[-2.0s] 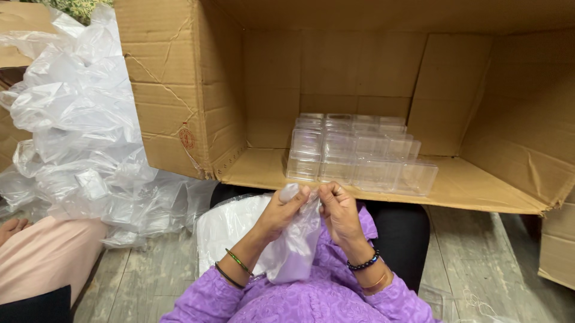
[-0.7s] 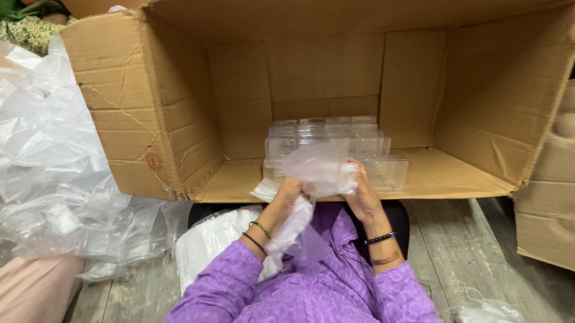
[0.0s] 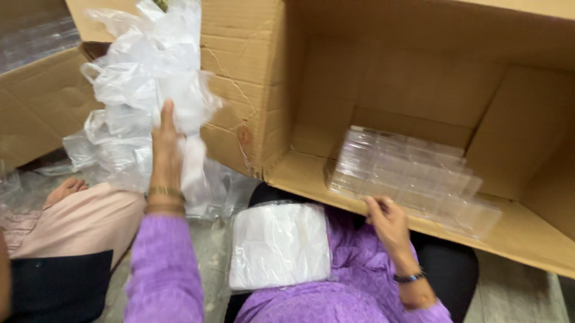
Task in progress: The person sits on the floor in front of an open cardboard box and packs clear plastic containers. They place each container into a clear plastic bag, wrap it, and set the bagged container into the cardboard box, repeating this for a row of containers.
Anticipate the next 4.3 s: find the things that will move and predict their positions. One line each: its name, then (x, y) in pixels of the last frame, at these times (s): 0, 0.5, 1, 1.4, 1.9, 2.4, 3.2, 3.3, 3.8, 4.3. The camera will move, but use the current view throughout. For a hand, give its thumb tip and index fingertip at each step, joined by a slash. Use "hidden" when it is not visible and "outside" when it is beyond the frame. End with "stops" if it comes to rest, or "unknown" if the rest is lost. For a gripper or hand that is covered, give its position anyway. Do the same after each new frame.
clear plastic bag: hidden hidden hidden (347, 246) (357, 248) (359, 251) (387, 194) (386, 181) (371, 187) (220, 99)
clear plastic container: hidden (480, 222) (396, 204) (402, 206) (402, 206) (402, 206) (402, 206) (407, 206) (395, 214) (223, 111)
left hand: (170, 98)/(179, 110) (207, 94)/(208, 97) (340, 189)/(348, 187) (353, 204)/(361, 193) (369, 222)/(367, 221) (366, 224)/(361, 236) (381, 179)/(385, 174) (381, 181)/(384, 176) (359, 194)/(366, 193) (187, 111)/(200, 107)
right hand: (371, 201)/(367, 203) (444, 217)/(491, 202) (377, 205)/(412, 185) (367, 224)/(363, 220) (385, 226)/(382, 222) (388, 228)/(384, 229) (423, 195)/(424, 203) (418, 195)/(416, 207) (424, 202)/(410, 196) (370, 200)/(363, 202)

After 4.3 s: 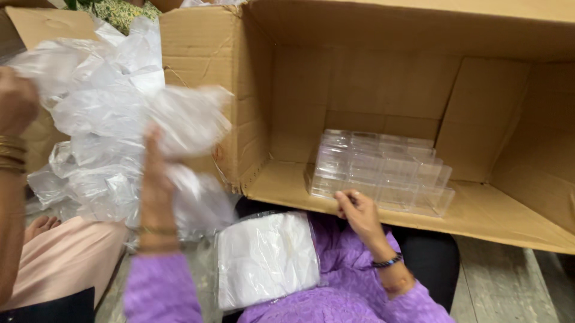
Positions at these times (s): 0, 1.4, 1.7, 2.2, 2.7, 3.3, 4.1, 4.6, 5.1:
clear plastic bag: hidden hidden hidden (330, 238) (333, 254) (325, 249) (324, 270) (331, 195) (331, 190)
left hand: (155, 134)/(168, 128) (309, 154)/(292, 157) (327, 151)/(327, 151) (314, 181)/(324, 172) (342, 219)/(339, 211) (339, 224)/(337, 214) (329, 229)/(336, 236) (325, 173)/(327, 172) (328, 163)/(331, 171)
right hand: (340, 195)/(335, 199) (439, 166)/(444, 164) (404, 180)/(404, 174) (328, 241)/(331, 210) (357, 221)/(355, 217) (355, 224)/(353, 227) (359, 223)/(354, 233) (358, 177)/(359, 179) (357, 164)/(357, 172)

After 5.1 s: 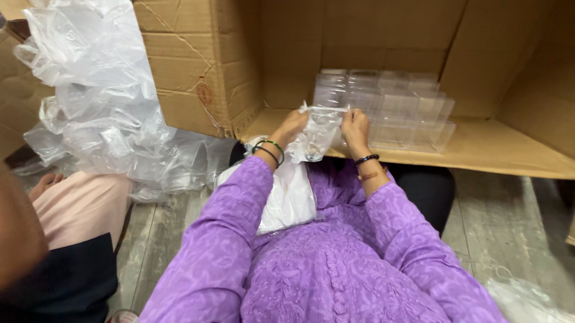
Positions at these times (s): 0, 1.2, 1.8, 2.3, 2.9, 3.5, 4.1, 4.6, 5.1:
clear plastic bag: (319, 131) (121, 72) hidden hidden hidden hidden hidden hidden hidden
clear plastic bag: hidden hidden (247, 132) (301, 181) (347, 142) (322, 119) (269, 204) (102, 25) hidden
clear plastic container: (325, 133) (114, 68) hidden hidden hidden hidden hidden hidden hidden
clear plastic container: hidden hidden (358, 131) (358, 131) (358, 131) (337, 133) (265, 200) (107, 35) hidden
left hand: (315, 103)/(320, 113) (109, 66)/(127, 79) (230, 95)/(244, 87) (307, 143)/(308, 155) (348, 108)/(350, 110) (303, 125)/(305, 115) (250, 185)/(261, 186) (70, 15)/(103, 49) (196, 76)/(214, 71)
right hand: (344, 101)/(344, 110) (286, 173)/(287, 173) (267, 139)/(267, 109) (338, 146)/(333, 153) (379, 115)/(382, 120) (354, 126)/(355, 126) (285, 163)/(278, 168) (295, 158)/(294, 160) (288, 145)/(297, 119)

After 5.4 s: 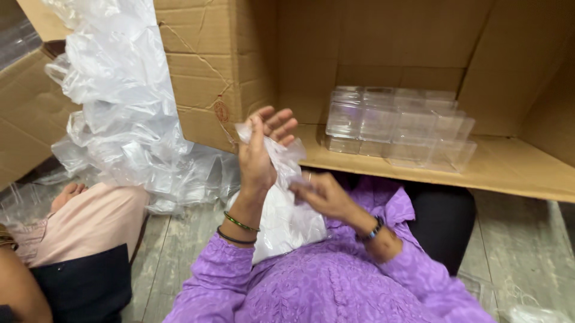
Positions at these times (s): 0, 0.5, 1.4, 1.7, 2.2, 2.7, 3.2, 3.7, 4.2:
clear plastic bag: (283, 166) (342, 194) (334, 208) (342, 214) (399, 146) (392, 122) (263, 209) (283, 213) (167, 146)
clear plastic bag: hidden hidden hidden hidden hidden (347, 191) (298, 200) (250, 209) (204, 217)
clear plastic container: (409, 153) (409, 153) (409, 153) (409, 153) (403, 149) (392, 143) (271, 202) (280, 212) (172, 151)
left hand: (253, 115)/(271, 107) (337, 164)/(334, 156) (339, 170)/(341, 168) (332, 181)/(343, 191) (394, 128)/(391, 126) (373, 124)/(374, 129) (252, 194)/(257, 188) (264, 201)/(272, 207) (157, 149)/(168, 148)
right hand: (287, 190)/(288, 185) (352, 177)/(347, 170) (369, 172)/(364, 177) (381, 178)/(375, 187) (425, 136)/(427, 141) (422, 137)/(419, 144) (295, 183)/(296, 198) (304, 183)/(304, 187) (287, 189)/(292, 187)

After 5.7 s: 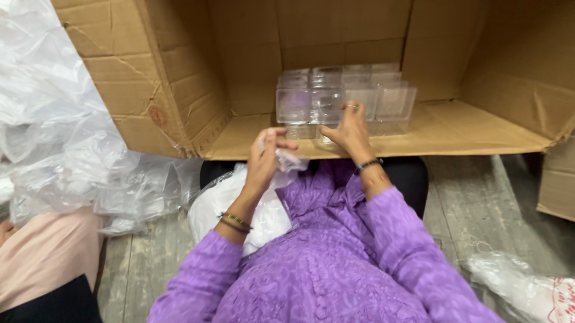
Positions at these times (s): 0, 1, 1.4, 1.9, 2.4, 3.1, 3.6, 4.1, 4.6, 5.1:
clear plastic bag: (286, 166) (299, 170) (296, 209) (320, 100) (285, 135) (30, 48) hidden hidden hidden hidden
clear plastic container: (337, 133) (329, 133) (329, 133) (327, 133) (299, 139) (53, 62) hidden hidden hidden hidden
row of clear plastic containers: (346, 104) (346, 104) (346, 104) (346, 104) (346, 104) (346, 104) (346, 104) (335, 108) (341, 122) (353, 115)
left hand: (271, 132)/(285, 131) (296, 149)/(301, 151) (281, 178)/(287, 193) (312, 113)/(314, 111) (278, 133)/(285, 137) (40, 77)/(19, 36) (151, 96)/(128, 81) (286, 113)/(274, 111) (289, 134)/(276, 131) (287, 129)/(267, 119)
right hand: (324, 129)/(345, 107) (319, 147)/(313, 150) (330, 165)/(334, 177) (345, 109)/(345, 118) (324, 124)/(317, 120) (316, 129)/(320, 127) (403, 126)/(421, 116) (375, 121)/(395, 87) (386, 137)/(404, 105) (393, 138)/(417, 100)

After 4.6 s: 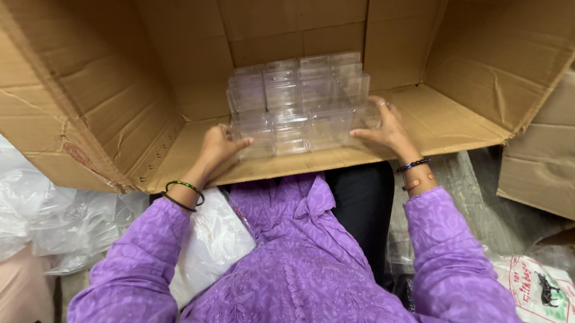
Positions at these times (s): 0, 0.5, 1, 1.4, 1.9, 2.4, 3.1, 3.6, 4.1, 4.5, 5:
row of clear plastic containers: (298, 92) (298, 92) (296, 93) (298, 76) (308, 138) (311, 139) (311, 139) hidden hidden hidden hidden
row of clear plastic containers: hidden hidden hidden hidden (295, 80) (296, 84) (311, 90) (317, 141) (320, 139) (328, 139) (328, 139)
left hand: (251, 140)/(237, 136) (249, 134)/(227, 123) (249, 109)/(237, 103) (239, 90)/(224, 80) (253, 155)/(236, 150) (246, 99)/(230, 91) (226, 111)/(213, 105) (251, 162)/(232, 148) (259, 161)/(244, 141) (165, 179)/(153, 170) (228, 235)/(188, 214)
right hand: (353, 134)/(370, 97) (362, 131)/(383, 90) (344, 109)/(357, 74) (356, 84)/(379, 45) (361, 144)/(375, 107) (346, 94)/(362, 61) (385, 105)/(405, 55) (377, 151)/(393, 105) (371, 147)/(414, 103) (333, 178)/(338, 173) (220, 198)/(216, 193)

